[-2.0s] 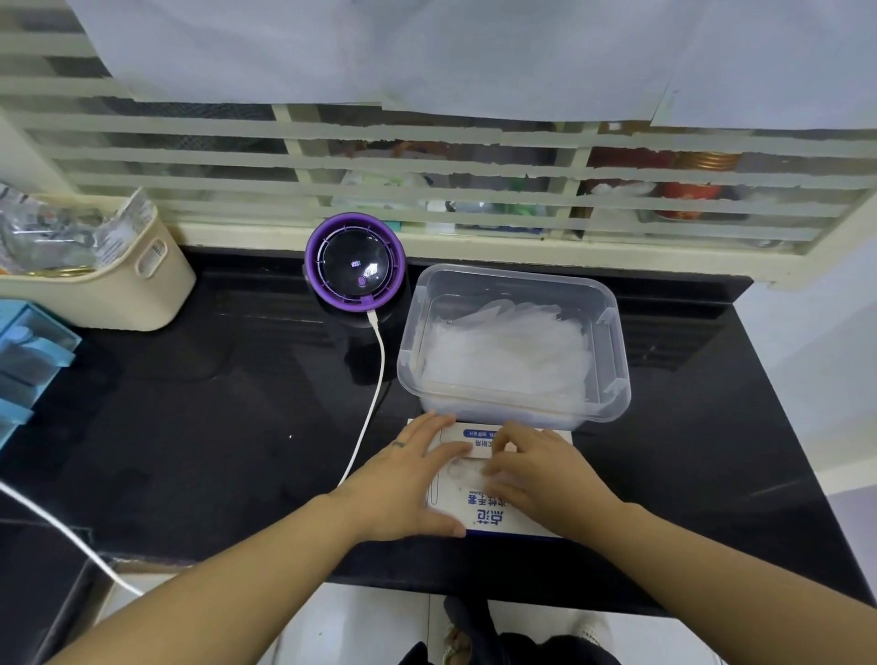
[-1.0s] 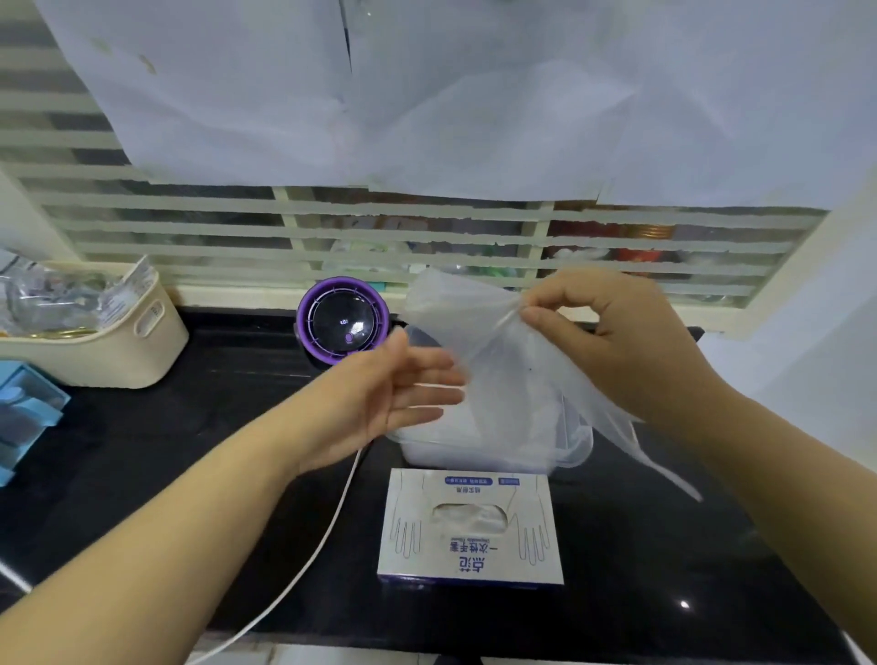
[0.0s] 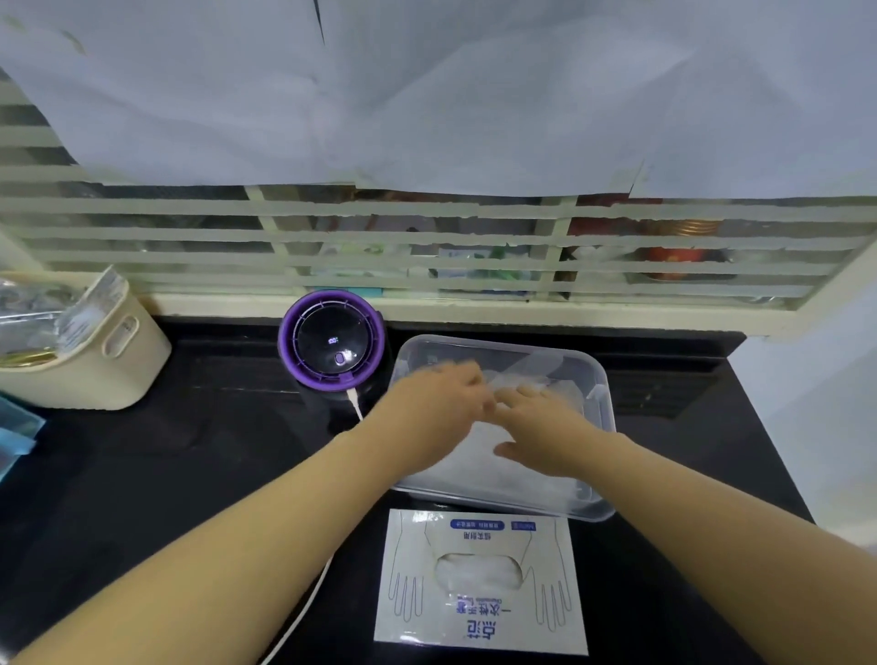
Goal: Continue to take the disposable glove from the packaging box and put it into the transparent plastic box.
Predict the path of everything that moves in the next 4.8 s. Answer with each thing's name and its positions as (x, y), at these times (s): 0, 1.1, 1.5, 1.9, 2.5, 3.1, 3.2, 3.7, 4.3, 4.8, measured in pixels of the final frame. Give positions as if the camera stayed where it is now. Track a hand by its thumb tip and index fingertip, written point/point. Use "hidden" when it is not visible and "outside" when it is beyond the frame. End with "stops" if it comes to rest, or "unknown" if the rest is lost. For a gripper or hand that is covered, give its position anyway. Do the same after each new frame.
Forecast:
clear disposable glove: (504, 404) (489, 429) (495, 428) (493, 433) (493, 433) hidden hidden hidden hidden hidden
clear disposable glove: hidden hidden hidden hidden hidden (471, 580) (477, 571) (501, 423) (489, 349) (492, 392)
left hand: (471, 409)/(496, 386) (449, 467)/(436, 422) (440, 458)/(433, 442) (465, 480)/(482, 475) (433, 640)/(466, 550) (432, 647)/(457, 520) (434, 651)/(452, 524) (466, 550)/(493, 488) (392, 328)/(390, 311) (457, 427)/(466, 416)
right hand: (487, 440)/(463, 403) (540, 450)/(544, 441) (540, 425)/(521, 408) (509, 599)/(474, 569) (473, 579)/(466, 570) (479, 556)/(481, 557) (494, 535)/(493, 539) (543, 373)/(536, 366) (515, 401)/(507, 392) (480, 438)/(460, 430)

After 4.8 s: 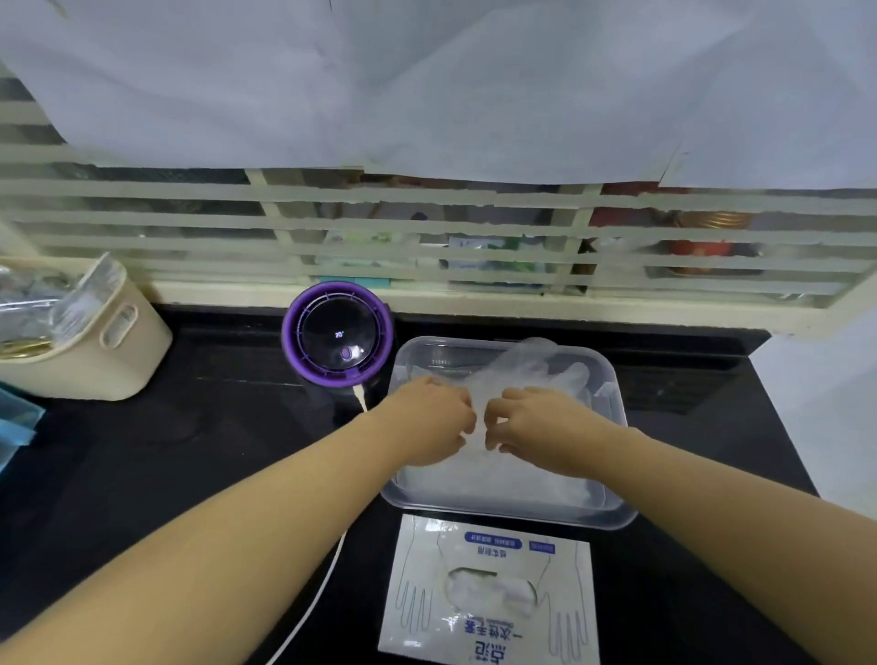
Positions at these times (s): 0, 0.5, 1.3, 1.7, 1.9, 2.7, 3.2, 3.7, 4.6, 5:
clear disposable glove: (504, 391) (493, 433) (511, 430) (492, 427) (504, 422) (502, 427) (498, 443) (498, 443) hidden hidden
left hand: (468, 427)/(477, 415) (445, 471)/(451, 415) (426, 469)/(409, 450) (425, 465)/(409, 451) (455, 450)/(483, 431) (445, 467)/(475, 451) (448, 635)/(475, 590) (437, 654)/(471, 559) (438, 660)/(463, 540) outside/(442, 529)
right hand: (492, 440)/(471, 431) (534, 480)/(522, 404) (592, 442)/(583, 409) (533, 474)/(535, 436) (525, 477)/(529, 443) (546, 477)/(528, 465) (520, 600)/(477, 555) (487, 591)/(463, 562) (475, 594)/(462, 563) (450, 580)/(447, 569)

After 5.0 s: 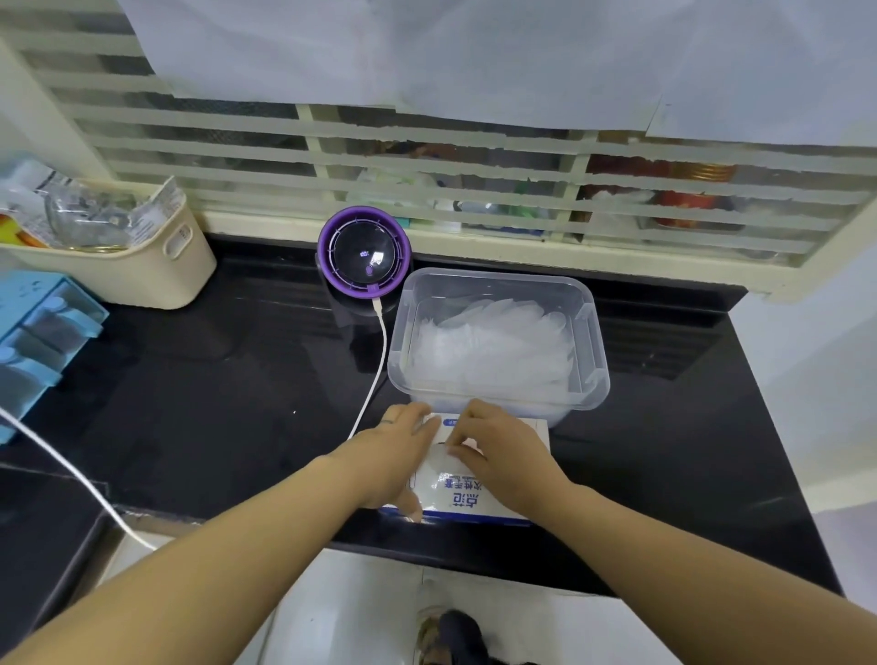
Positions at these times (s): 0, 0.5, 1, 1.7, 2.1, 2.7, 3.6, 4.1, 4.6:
clear disposable glove: hidden (451, 445) (479, 372) (510, 273) (518, 264) (557, 233) (496, 326) (525, 350) (581, 350)
left hand: (422, 511)/(440, 416) (425, 512)/(439, 414) (421, 518)/(438, 427) (464, 189)/(519, 250) (483, 223)/(513, 225) (457, 224)/(485, 232) (451, 297)/(467, 313) (458, 359)/(475, 342) (449, 397)/(466, 347)
right hand: (444, 434)/(442, 433) (449, 412)/(451, 416) (521, 335)/(517, 336) (542, 235)/(530, 241) (537, 247)/(545, 178) (673, 178)/(647, 170) (482, 366)/(482, 327) (480, 388)/(483, 348) (502, 332)/(507, 299)

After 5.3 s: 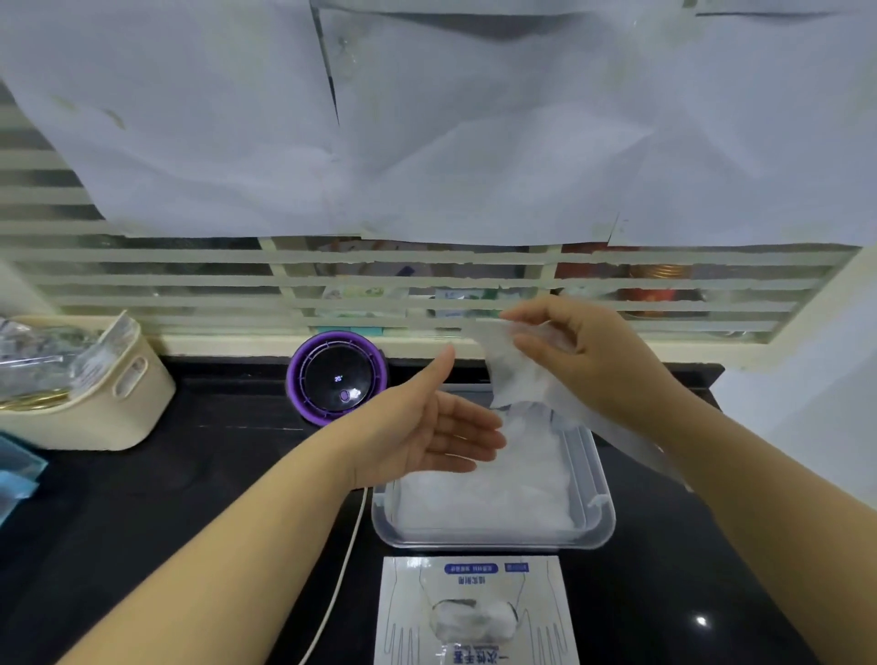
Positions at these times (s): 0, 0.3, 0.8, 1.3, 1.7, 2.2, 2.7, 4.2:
clear disposable glove: (548, 381) (506, 426) (522, 420) (479, 453) (492, 444) (483, 469) (475, 473) (484, 475)
left hand: (457, 352)/(502, 431) (450, 327)/(521, 397) (470, 434)/(479, 413) (420, 443)/(441, 425) (442, 459)/(471, 437) (430, 508)/(442, 445) (450, 525)/(447, 441) (431, 648)/(454, 604)
right hand: (512, 331)/(493, 311) (487, 394)/(461, 385) (466, 469)/(441, 432) (483, 513)/(452, 442) (476, 515)/(454, 457) (494, 432)/(499, 426) (488, 535)/(494, 459) (511, 643)/(465, 597)

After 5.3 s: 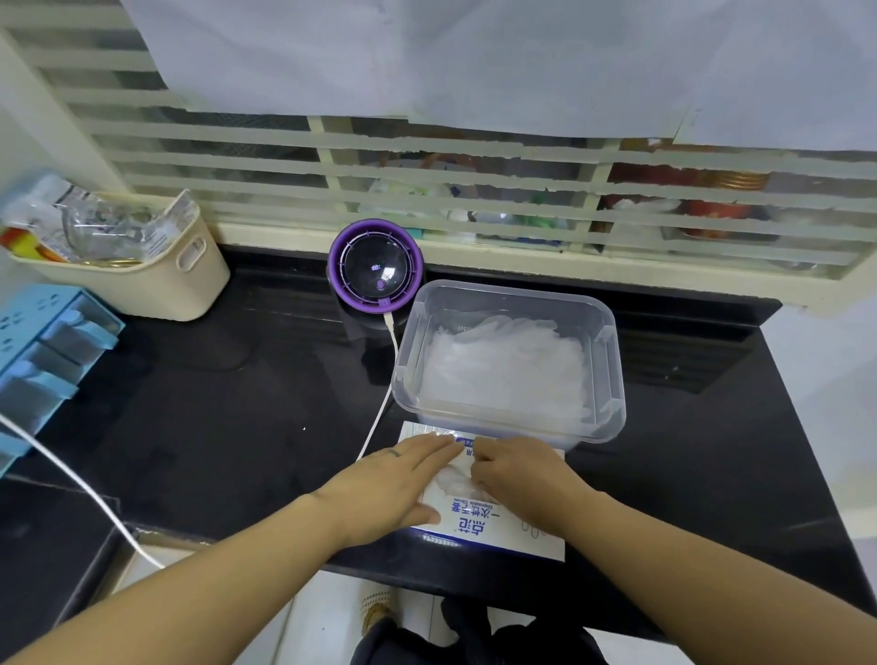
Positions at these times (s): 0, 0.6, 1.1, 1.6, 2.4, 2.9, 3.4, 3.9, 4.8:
clear disposable glove: hidden (460, 481) (497, 327) (507, 216) (540, 272) (510, 322) (508, 346) (504, 374) (505, 362)
left hand: (445, 507)/(465, 434) (443, 507)/(464, 433) (462, 458)/(480, 426) (452, 160)/(513, 221) (506, 233)/(520, 242) (451, 311)/(468, 284) (468, 365)/(494, 336) (442, 400)/(466, 356) (452, 369)/(480, 366)
right hand: (479, 486)/(469, 470) (466, 480)/(455, 457) (533, 255)/(526, 264) (548, 235)/(538, 240) (560, 268)/(562, 265) (497, 343)/(490, 314) (480, 412)/(470, 345) (544, 390)/(537, 376) (500, 397)/(488, 405)

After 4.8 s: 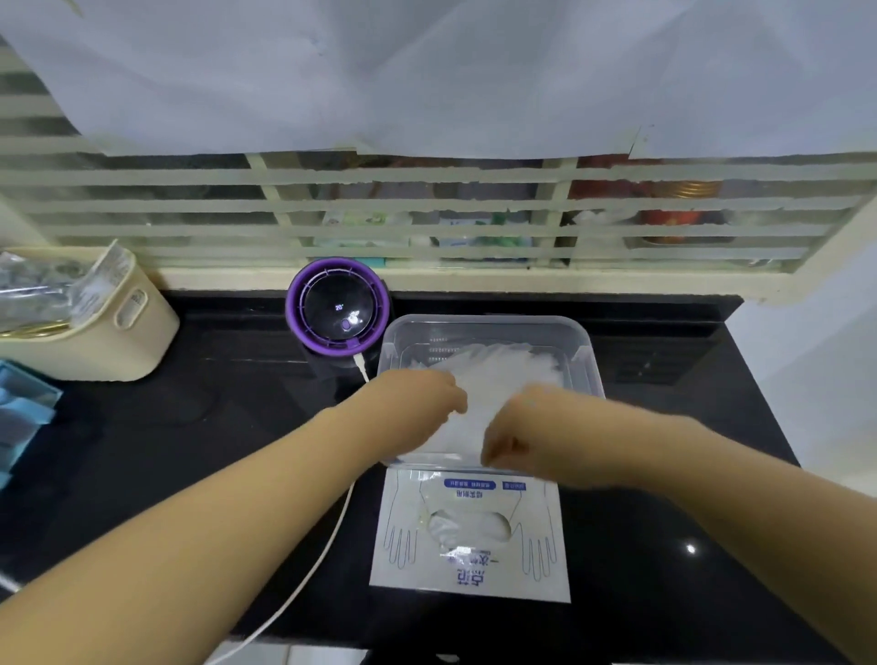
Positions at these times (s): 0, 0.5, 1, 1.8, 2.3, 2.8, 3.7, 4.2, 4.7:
clear disposable glove: hidden hidden hidden (465, 535) (473, 390) (453, 369) (476, 364) (480, 380) (477, 404)
left hand: (431, 411)/(460, 402) (421, 559)/(450, 498) (420, 562)/(447, 497) (424, 566)/(450, 481) (428, 563)/(450, 495) (403, 315)/(458, 330) (432, 395)/(431, 321) (451, 420)/(459, 383) (435, 448)/(450, 388)
right hand: (486, 448)/(474, 453) (487, 529)/(457, 511) (442, 536)/(427, 510) (468, 499)/(457, 496) (503, 321)/(494, 325) (491, 307)/(479, 317) (458, 413)/(457, 356) (462, 431)/(454, 398) (499, 431)/(497, 381)

